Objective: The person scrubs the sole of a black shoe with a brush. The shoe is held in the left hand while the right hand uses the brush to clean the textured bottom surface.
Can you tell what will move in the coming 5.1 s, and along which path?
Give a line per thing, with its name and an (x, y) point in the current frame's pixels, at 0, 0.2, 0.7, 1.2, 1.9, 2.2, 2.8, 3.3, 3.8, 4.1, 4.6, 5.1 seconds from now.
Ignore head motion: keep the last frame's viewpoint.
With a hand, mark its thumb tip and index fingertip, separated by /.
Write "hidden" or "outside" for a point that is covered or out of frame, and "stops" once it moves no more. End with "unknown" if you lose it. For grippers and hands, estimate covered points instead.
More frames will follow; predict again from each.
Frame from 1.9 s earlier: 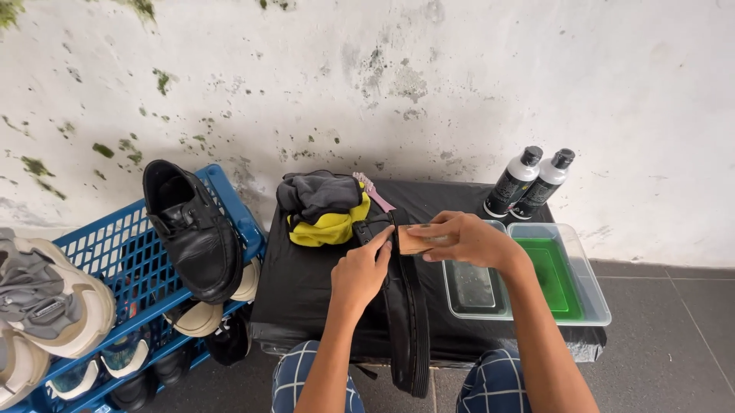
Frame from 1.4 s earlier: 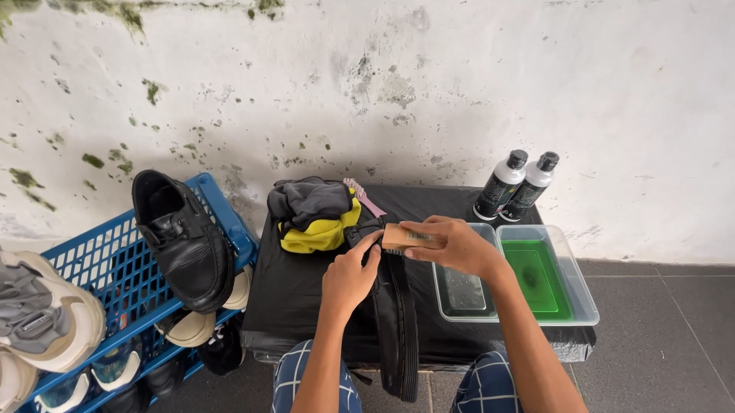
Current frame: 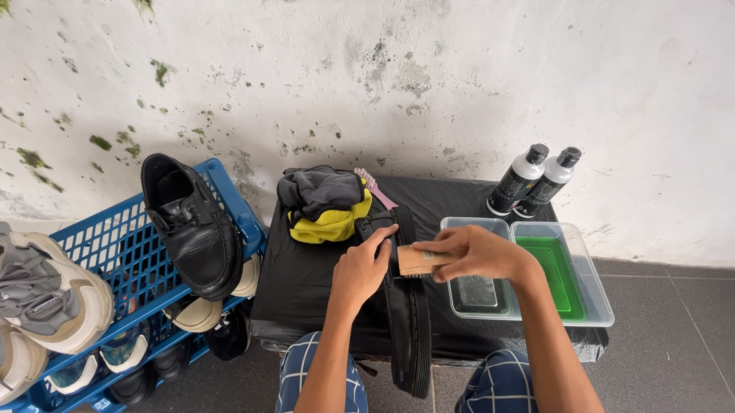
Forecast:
wooden shoe brush: (426, 259) (424, 238) (421, 229) (420, 216) (424, 232) (422, 218) (419, 231) (423, 241) (426, 244) (429, 216) (427, 217) (429, 235)
left hand: (382, 244)/(393, 230) (385, 245)/(393, 232) (384, 244)/(389, 227) (386, 243)/(391, 223) (382, 243)/(380, 220) stops
right hand: (437, 283)/(418, 250) (430, 266)/(417, 230) (423, 253)/(411, 217) (424, 237)/(413, 204) (423, 252)/(416, 225) (419, 239)/(416, 210) (417, 251)/(413, 224) (424, 262)/(415, 232) (429, 270)/(417, 237) (427, 241)/(425, 210) (427, 239)/(424, 209) (430, 261)/(423, 228)

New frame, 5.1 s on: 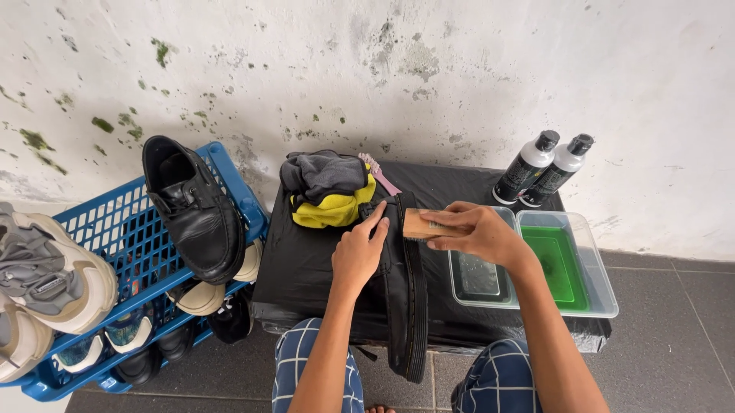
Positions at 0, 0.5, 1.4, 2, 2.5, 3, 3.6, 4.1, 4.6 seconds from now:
wooden shoe brush: (432, 225) (433, 245) (431, 257) (434, 272) (432, 266) (434, 261) stops
right hand: (432, 250)/(425, 218) (434, 269)/(427, 238) (432, 278)/(422, 247) (445, 295)/(427, 261) (438, 292)/(423, 255) (438, 288)/(423, 254) (437, 284)/(428, 247) (433, 293)/(430, 258) (435, 287)/(428, 254)

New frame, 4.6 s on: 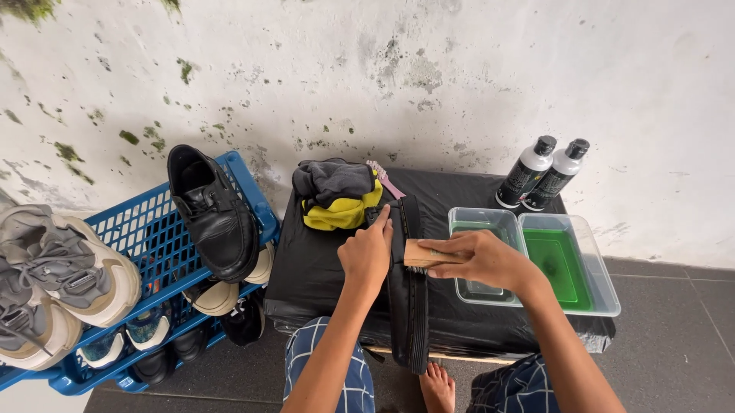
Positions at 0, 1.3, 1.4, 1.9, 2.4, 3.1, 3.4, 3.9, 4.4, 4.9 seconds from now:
wooden shoe brush: (434, 254) (439, 278) (441, 273) (440, 270) (434, 245) (433, 253) (431, 249) (438, 235) (444, 248) (442, 263)
left hand: (385, 224)/(384, 208) (386, 225)/(385, 209) (386, 225)/(385, 209) (386, 226)/(385, 209) (387, 227)/(385, 210) (383, 222)/(380, 208) (385, 220)/(379, 212) (390, 222)/(386, 209) (399, 234)/(390, 210) (394, 227)/(387, 208)
right hand: (432, 277)/(426, 248) (442, 304)/(427, 271) (440, 297)/(427, 265) (442, 291)/(431, 258) (432, 265)/(424, 237) (434, 268)/(423, 242) (435, 271)/(421, 238) (436, 255)/(432, 223) (444, 270)/(435, 237) (446, 288)/(430, 255)

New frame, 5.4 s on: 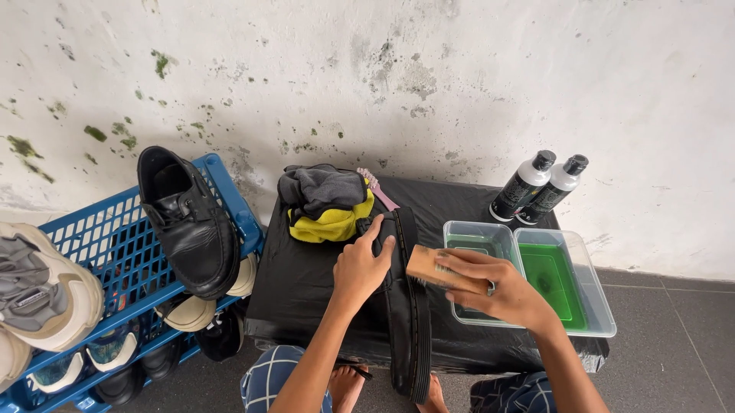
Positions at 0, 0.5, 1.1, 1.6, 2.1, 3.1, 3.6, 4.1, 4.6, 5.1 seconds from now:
wooden shoe brush: (446, 272) (452, 299) (447, 278) (450, 310) (444, 294) (453, 312) (450, 295) (452, 298) (455, 289) (456, 296)
right hand: (452, 301)/(437, 262) (455, 327)/(433, 293) (454, 305)/(440, 271) (462, 336)/(438, 303) (445, 320)/(429, 286) (458, 337)/(432, 304) (454, 327)/(432, 289) (454, 328)/(431, 289) (454, 316)/(435, 280) (461, 324)/(440, 286)

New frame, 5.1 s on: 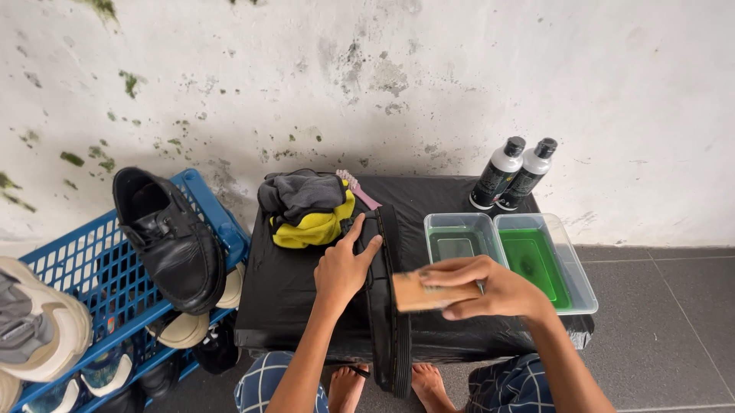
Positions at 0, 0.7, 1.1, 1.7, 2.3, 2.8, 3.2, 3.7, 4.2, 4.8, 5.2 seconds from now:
wooden shoe brush: (435, 289) (427, 259) (416, 250) (417, 258) (424, 261) (426, 260) (423, 245) (423, 244) (424, 245) (423, 249) (423, 267)
right hand: (441, 316)/(419, 281) (427, 286)/(413, 255) (415, 275)/(404, 249) (414, 281)/(405, 253) (426, 288)/(414, 253) (427, 285)/(415, 250) (419, 267)/(415, 235) (419, 268)/(416, 233) (422, 271)/(417, 235) (423, 276)/(416, 241) (425, 293)/(410, 258)

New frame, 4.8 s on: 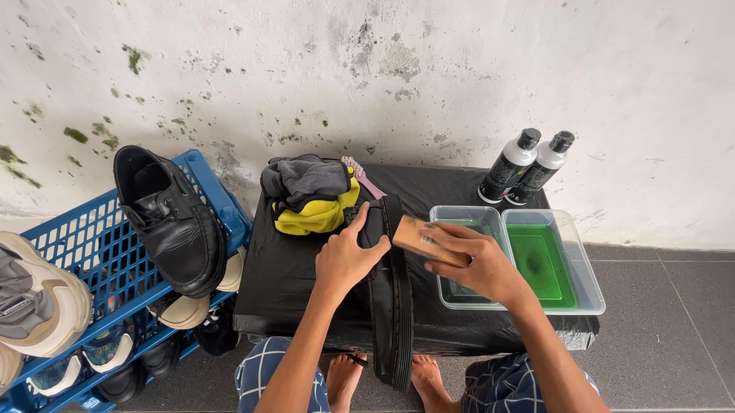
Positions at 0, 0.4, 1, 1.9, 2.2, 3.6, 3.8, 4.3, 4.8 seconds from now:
wooden shoe brush: (430, 243) (429, 262) (436, 287) (435, 322) (436, 318) (435, 290) (432, 262) (432, 263) (425, 236)
left hand: (380, 240)/(363, 207) (378, 236)/(363, 208) (377, 234)/(362, 209) (379, 238)/(364, 208) (380, 239)/(365, 208) (364, 227)/(364, 207) (371, 228)/(365, 208) stops
right hand: (429, 271)/(423, 235) (430, 289)/(416, 252) (440, 311)/(417, 277) (447, 347)/(421, 314) (451, 351)/(424, 317) (439, 320)/(414, 284) (431, 288)/(416, 253) (437, 289)/(420, 250) (425, 265)/(421, 230)

